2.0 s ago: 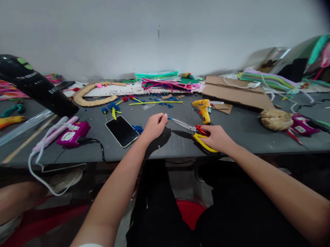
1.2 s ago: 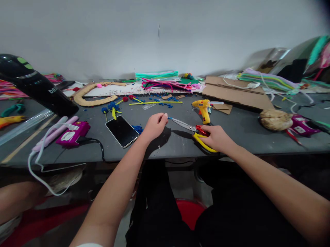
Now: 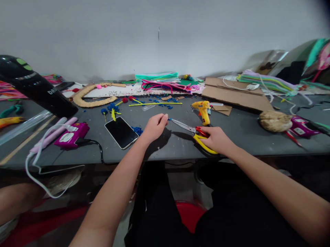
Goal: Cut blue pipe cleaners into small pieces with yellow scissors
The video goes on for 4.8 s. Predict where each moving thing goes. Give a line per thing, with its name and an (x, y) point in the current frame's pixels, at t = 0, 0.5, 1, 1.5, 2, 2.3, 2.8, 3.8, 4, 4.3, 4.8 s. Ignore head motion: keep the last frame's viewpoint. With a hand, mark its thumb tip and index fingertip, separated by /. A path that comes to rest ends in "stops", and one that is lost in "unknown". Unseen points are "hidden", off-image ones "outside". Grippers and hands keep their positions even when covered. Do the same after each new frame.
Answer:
left hand: (168, 115)/(166, 126) (167, 116)/(163, 127) (166, 115)/(162, 126) (168, 115)/(161, 126) (168, 115)/(161, 126) (169, 114)/(163, 125) (168, 114)/(164, 124) (131, 117)/(126, 122) (143, 110)/(139, 115) (162, 106)/(164, 104) (172, 108)/(171, 108)
right hand: (199, 139)/(201, 139) (197, 138)/(206, 139) (196, 139)/(205, 139) (198, 138)/(202, 139) (199, 138)/(202, 139) (198, 138)/(205, 138) (198, 138)/(206, 139) (196, 136)/(204, 137) (191, 138)/(202, 137) stops

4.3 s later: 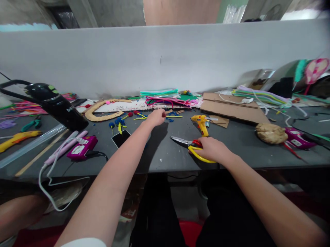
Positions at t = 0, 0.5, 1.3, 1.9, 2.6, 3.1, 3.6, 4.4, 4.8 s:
short blue pipe cleaner piece: hidden hidden hidden (171, 119) (168, 133) stops
left hand: (164, 119)/(166, 118) (173, 122)/(172, 121) (172, 120)/(169, 119) (168, 118)/(168, 118) (168, 134)/(168, 134) stops

